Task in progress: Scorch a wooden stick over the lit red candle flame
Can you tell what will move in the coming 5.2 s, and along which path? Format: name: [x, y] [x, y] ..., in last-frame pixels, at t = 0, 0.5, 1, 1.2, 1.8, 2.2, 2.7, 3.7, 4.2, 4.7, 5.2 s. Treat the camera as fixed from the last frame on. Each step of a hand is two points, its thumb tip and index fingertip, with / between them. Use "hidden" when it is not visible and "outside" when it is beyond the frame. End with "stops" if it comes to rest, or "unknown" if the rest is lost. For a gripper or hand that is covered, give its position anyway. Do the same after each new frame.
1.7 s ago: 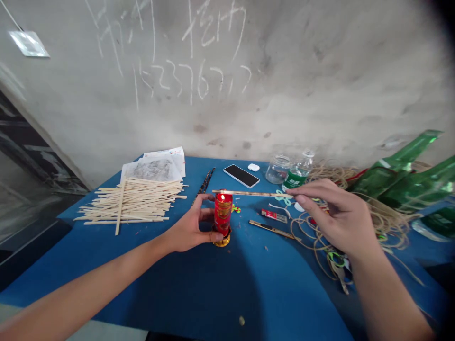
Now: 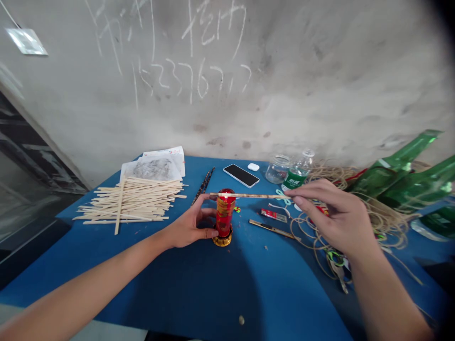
thin wooden stick: [259, 196] [257, 198] [256, 201] [256, 202] [253, 202] [253, 202] [252, 202] [248, 202] stops
left hand: [221, 233]/[221, 199] [222, 241]/[223, 208] [219, 239]/[224, 210] [220, 241]/[224, 210] [219, 241]/[219, 212] [216, 235]/[216, 223] stops
right hand: [293, 199]/[285, 195] [289, 202]/[283, 201] [286, 207]/[282, 206] [286, 207]/[282, 206] [287, 209]/[282, 207] [287, 210]/[281, 208] [284, 210]/[280, 208] [280, 211]/[276, 211] stops

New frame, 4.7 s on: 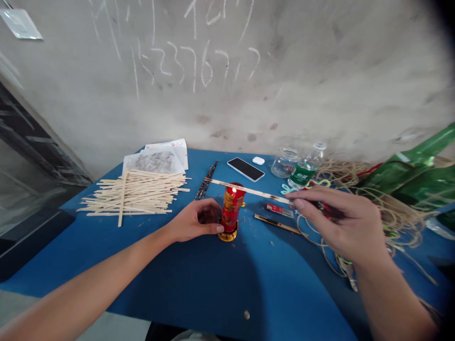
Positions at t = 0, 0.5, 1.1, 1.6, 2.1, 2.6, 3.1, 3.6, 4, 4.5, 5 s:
thin wooden stick: [257, 192] [257, 193] [259, 193] [259, 192] [259, 192] [259, 192] [263, 193] [267, 194] [271, 194] [279, 196] [285, 197]
right hand: [293, 202]/[287, 199] [294, 202]/[289, 201] [298, 200]/[294, 200] [296, 200]/[290, 199] [296, 200]/[294, 198] [295, 202]/[294, 200] [299, 201]/[298, 199] [302, 204]/[302, 201] [307, 203]/[307, 201] [315, 203]/[315, 202] [320, 203]/[324, 203]

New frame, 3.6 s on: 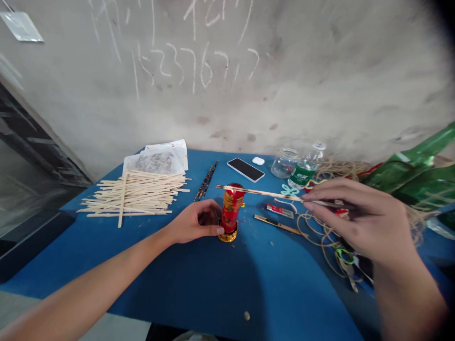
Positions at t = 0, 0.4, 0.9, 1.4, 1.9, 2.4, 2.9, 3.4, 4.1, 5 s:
thin wooden stick: [269, 194] [274, 194] [281, 196] [288, 196] [289, 196] [288, 196] [288, 197] [287, 197] [276, 197] [275, 198]
right hand: [305, 204]/[305, 201] [310, 203]/[310, 201] [318, 203]/[318, 201] [324, 203]/[327, 203] [326, 203]/[328, 202] [326, 203]/[327, 204] [326, 204]/[328, 202] [324, 204]/[327, 205] [312, 210]/[313, 207] [315, 209]/[311, 205]

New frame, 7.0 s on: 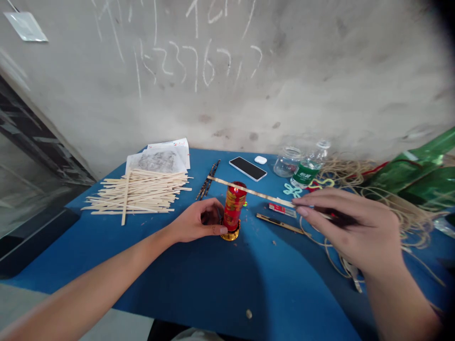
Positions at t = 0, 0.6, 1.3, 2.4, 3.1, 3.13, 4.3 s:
thin wooden stick: [263, 195] [261, 194] [262, 195] [267, 197] [272, 198] [272, 198] [278, 201]
right hand: [299, 207]/[295, 206] [295, 209]/[293, 206] [296, 209]/[295, 208] [305, 212]/[302, 211] [308, 212]/[311, 214] [309, 212]/[311, 214] [312, 214]/[315, 215]

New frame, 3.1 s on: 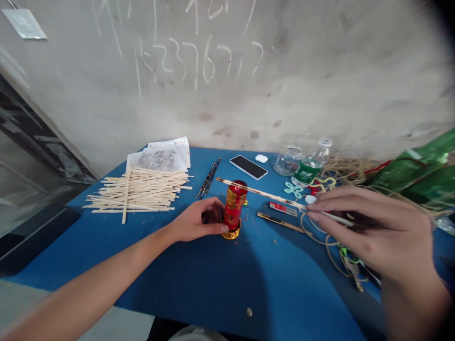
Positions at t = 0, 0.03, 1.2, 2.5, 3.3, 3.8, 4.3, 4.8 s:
thin wooden stick: [274, 197] [274, 197] [280, 199] [285, 200] [287, 201] [287, 201] [286, 201] [281, 199]
right hand: [311, 211]/[313, 213] [311, 211]/[313, 213] [314, 213]/[318, 214] [320, 213]/[325, 215] [323, 212]/[329, 216] [325, 213]/[328, 214] [323, 213]/[328, 215] [317, 214]/[320, 214]

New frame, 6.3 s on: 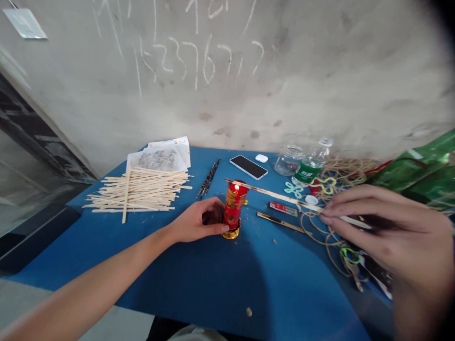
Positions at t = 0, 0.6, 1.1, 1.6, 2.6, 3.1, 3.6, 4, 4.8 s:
thin wooden stick: [287, 199] [287, 199] [287, 199] [287, 200] [286, 201] [287, 200] [285, 199] [280, 196] [276, 196]
right hand: [324, 214]/[329, 217] [324, 213]/[328, 217] [325, 214]/[329, 218] [326, 213]/[330, 219] [322, 213]/[325, 215] [324, 212]/[328, 214] [321, 209]/[326, 211] [315, 207]/[318, 208] [311, 208]/[314, 211]

